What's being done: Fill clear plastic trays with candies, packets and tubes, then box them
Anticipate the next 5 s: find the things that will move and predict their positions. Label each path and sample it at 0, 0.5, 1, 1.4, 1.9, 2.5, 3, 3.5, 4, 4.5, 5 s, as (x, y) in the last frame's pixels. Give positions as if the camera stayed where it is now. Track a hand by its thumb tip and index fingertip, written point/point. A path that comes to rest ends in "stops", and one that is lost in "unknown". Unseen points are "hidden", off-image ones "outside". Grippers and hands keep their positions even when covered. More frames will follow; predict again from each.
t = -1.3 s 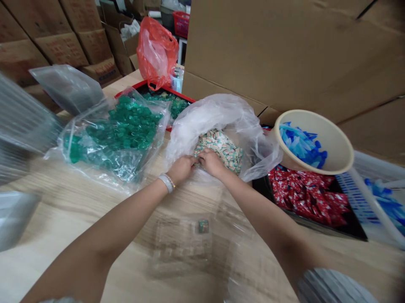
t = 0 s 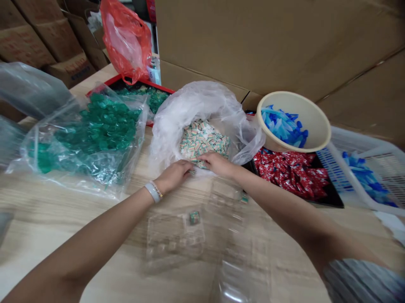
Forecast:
small stack of green-white candy packets: (192, 166) (192, 168) (192, 169) (190, 161) (195, 159) (202, 157) (269, 247) (267, 247) (264, 246) stops
small stack of green-white candy packets: hidden hidden hidden hidden (200, 160) (232, 160) outside outside outside outside outside
left hand: (190, 174)/(195, 173) (192, 174)/(193, 172) (189, 175)/(193, 174) (187, 166)/(190, 164) (194, 163)/(197, 162) (210, 161)/(209, 159) (284, 265)/(286, 261) (288, 277)/(285, 262) outside outside outside
right hand: (205, 165)/(197, 163) (207, 161)/(201, 160) (197, 160)/(193, 160) (198, 163)/(191, 161) (201, 165)/(198, 161) (225, 159)/(225, 158) outside outside outside outside outside

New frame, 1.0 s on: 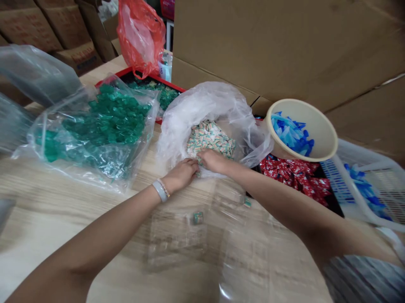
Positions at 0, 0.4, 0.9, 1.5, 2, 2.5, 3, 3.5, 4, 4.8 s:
small stack of green-white candy packets: (197, 168) (195, 161) (200, 159) (208, 157) (268, 251) (267, 251) (263, 251) stops
small stack of green-white candy packets: hidden hidden (207, 161) (241, 163) outside outside outside outside outside outside
left hand: (195, 174)/(198, 174) (193, 165)/(196, 164) (200, 163)/(203, 162) (218, 163)/(217, 160) (284, 271)/(286, 266) (288, 282)/(286, 268) outside outside outside (229, 190)/(224, 192)
right hand: (203, 160)/(199, 160) (204, 163)/(198, 161) (206, 165)/(204, 161) (233, 161)/(233, 160) outside outside outside outside outside (251, 184)/(251, 190)

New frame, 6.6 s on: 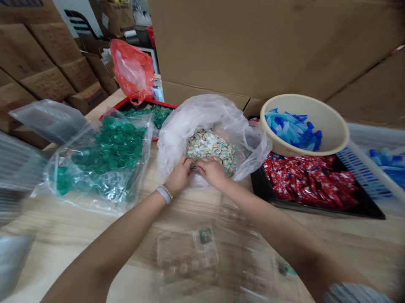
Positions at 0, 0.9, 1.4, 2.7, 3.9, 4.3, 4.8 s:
right hand: (197, 168)/(197, 169) (202, 166)/(198, 167) (198, 166)/(197, 168) (201, 170)/(198, 169) (193, 162)/(192, 159) (194, 160)/(191, 160) (190, 166)/(191, 166)

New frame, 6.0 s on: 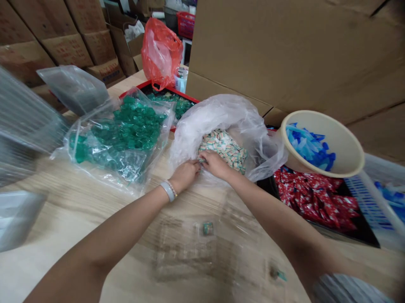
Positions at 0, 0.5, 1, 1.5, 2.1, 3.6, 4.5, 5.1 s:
small stack of green-white candy packets: (200, 163) (204, 163) (204, 166) (206, 166) (201, 158) (311, 236) stops
small stack of green-white candy packets: hidden hidden hidden hidden (217, 162) outside outside outside
left hand: (198, 172)/(201, 173) (204, 168)/(206, 167) (203, 173)/(206, 172) (203, 175)/(207, 175) (210, 162)/(206, 160) (341, 252)/(333, 247) outside outside
right hand: (204, 163)/(200, 160) (219, 159)/(216, 154) (210, 164)/(208, 159) (211, 166)/(206, 163) (219, 162)/(217, 160) outside outside outside

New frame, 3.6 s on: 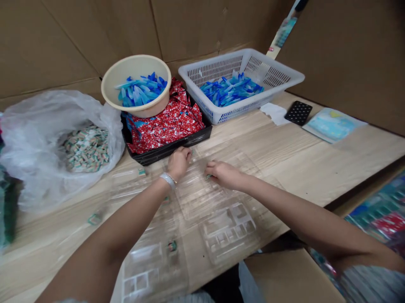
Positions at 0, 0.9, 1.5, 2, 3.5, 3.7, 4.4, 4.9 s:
small bunch of green-white candy packets: hidden hidden hidden hidden hidden hidden (75, 149) (72, 178)
left hand: (190, 154)/(192, 154) (206, 180)/(207, 182) (206, 178)/(209, 179) (205, 182)/(208, 178) (88, 148)/(94, 146) (88, 149)/(94, 147) (75, 150)/(78, 143) (65, 180)/(73, 175)
right hand: (212, 177)/(208, 179) (214, 176)/(214, 180) (214, 176)/(214, 179) (211, 174)/(210, 178) (105, 138)/(105, 135) (105, 138)/(107, 136) (98, 137)/(98, 137) (80, 177)/(77, 177)

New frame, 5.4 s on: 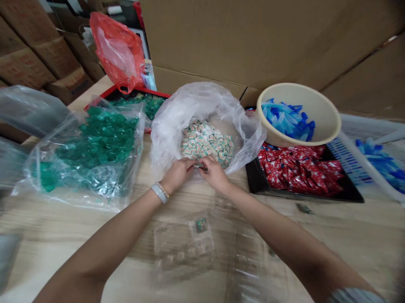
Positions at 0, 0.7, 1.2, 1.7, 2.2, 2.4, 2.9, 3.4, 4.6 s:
left hand: (195, 167)/(200, 164) (200, 166)/(202, 164) (200, 165)/(202, 164) (197, 162)/(196, 162) (200, 163)/(195, 164) (197, 161)/(194, 161) (200, 163)/(195, 163) (198, 158)/(197, 159) (193, 167)/(196, 163)
right hand: (202, 169)/(197, 165) (206, 165)/(201, 162) (206, 165)/(203, 164) (201, 166)/(198, 161) (202, 157)/(202, 159) (204, 158)/(204, 159) (201, 156)/(200, 156) (197, 158)/(199, 160) (198, 164)/(194, 164)

